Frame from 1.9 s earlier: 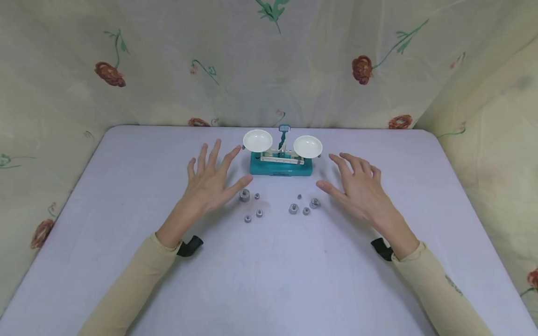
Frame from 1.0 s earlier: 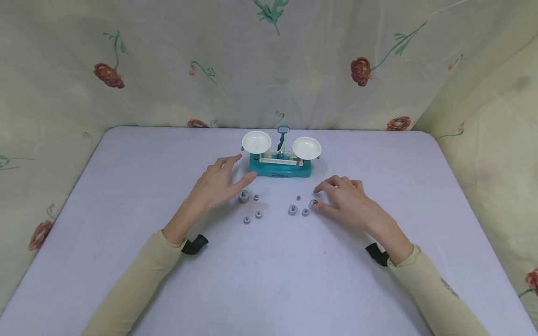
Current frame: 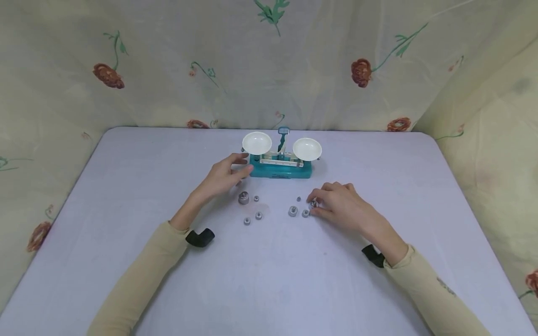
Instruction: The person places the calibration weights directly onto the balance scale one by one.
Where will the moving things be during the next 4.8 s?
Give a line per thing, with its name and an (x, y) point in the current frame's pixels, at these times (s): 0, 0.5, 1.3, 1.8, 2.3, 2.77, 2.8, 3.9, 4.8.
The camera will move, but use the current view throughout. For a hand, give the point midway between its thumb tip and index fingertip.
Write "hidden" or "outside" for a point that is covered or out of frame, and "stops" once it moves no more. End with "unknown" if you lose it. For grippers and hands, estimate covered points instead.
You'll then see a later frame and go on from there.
medium silver calibration weight: (314, 204) (314, 205) (314, 205) (314, 205) (315, 198) (315, 190) (315, 189) (314, 171) (311, 156)
right hand: (314, 206) (314, 208) (314, 208) (315, 208) (314, 201) (315, 192) (315, 191) (312, 177) (310, 161)

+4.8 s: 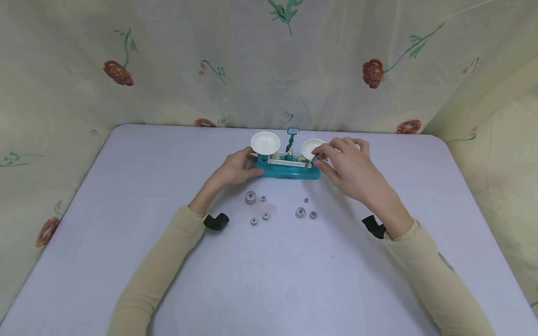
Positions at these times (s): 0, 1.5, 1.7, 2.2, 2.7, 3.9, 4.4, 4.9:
medium silver calibration weight: (320, 157) (316, 143) (317, 142) (315, 142) (312, 144) stops
right hand: (319, 162) (315, 148) (317, 147) (314, 147) (312, 149) (317, 149) stops

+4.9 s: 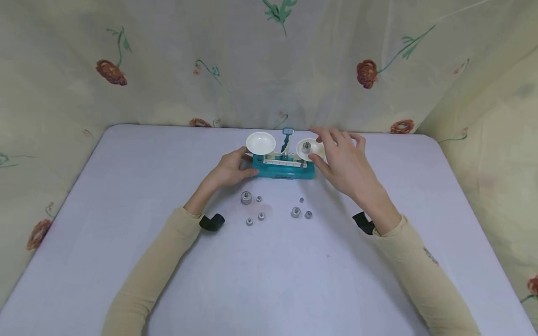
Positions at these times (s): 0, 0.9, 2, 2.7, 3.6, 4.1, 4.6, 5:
tiny silver calibration weight: (301, 200) (301, 200) (301, 200) (301, 200) (301, 200) (301, 198) (301, 198) (304, 189)
right hand: (315, 147) (311, 168) (304, 186) (301, 193) (303, 197) (303, 200) (304, 201) (306, 193)

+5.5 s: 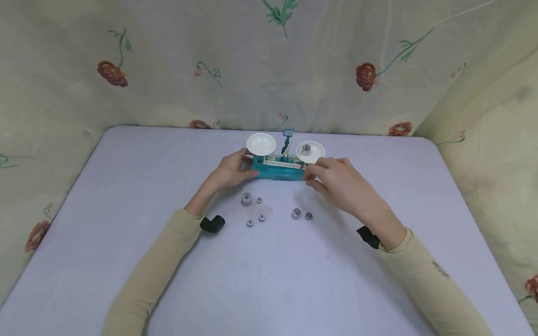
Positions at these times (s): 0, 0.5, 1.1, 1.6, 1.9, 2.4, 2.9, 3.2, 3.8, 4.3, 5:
tiny silver calibration weight: (308, 178) (310, 162) (308, 155) stops
right hand: (311, 183) (314, 168) (313, 162) (310, 161) (309, 160) (309, 156) (307, 160) (305, 165) (303, 174) (301, 184) (298, 191)

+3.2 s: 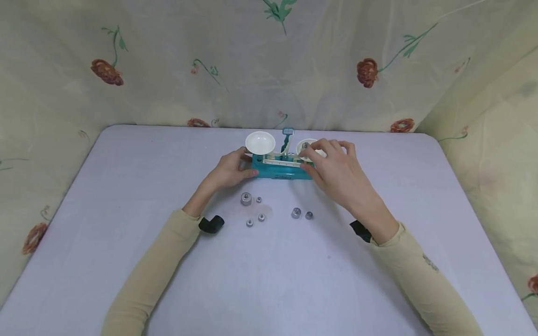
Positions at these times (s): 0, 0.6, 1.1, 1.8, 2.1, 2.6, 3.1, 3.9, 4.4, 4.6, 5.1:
right hand: (306, 164) (304, 173) (301, 183) (298, 191) (296, 196) (295, 204) (296, 206) (298, 209) stops

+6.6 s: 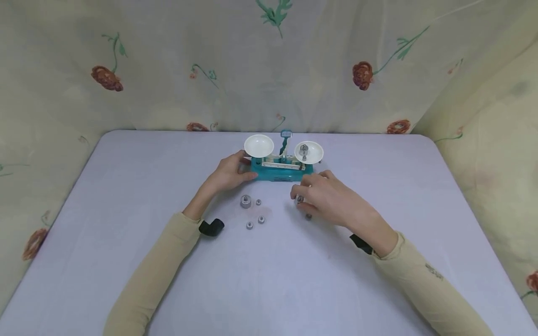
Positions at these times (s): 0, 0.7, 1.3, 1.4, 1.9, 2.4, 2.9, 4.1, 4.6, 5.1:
medium silver calibration weight: (300, 199) (304, 191) (307, 180) (307, 176) (315, 158) (318, 147) (316, 147) stops
right hand: (301, 203) (305, 196) (307, 185) (308, 182) (315, 164) (319, 153) (316, 153) stops

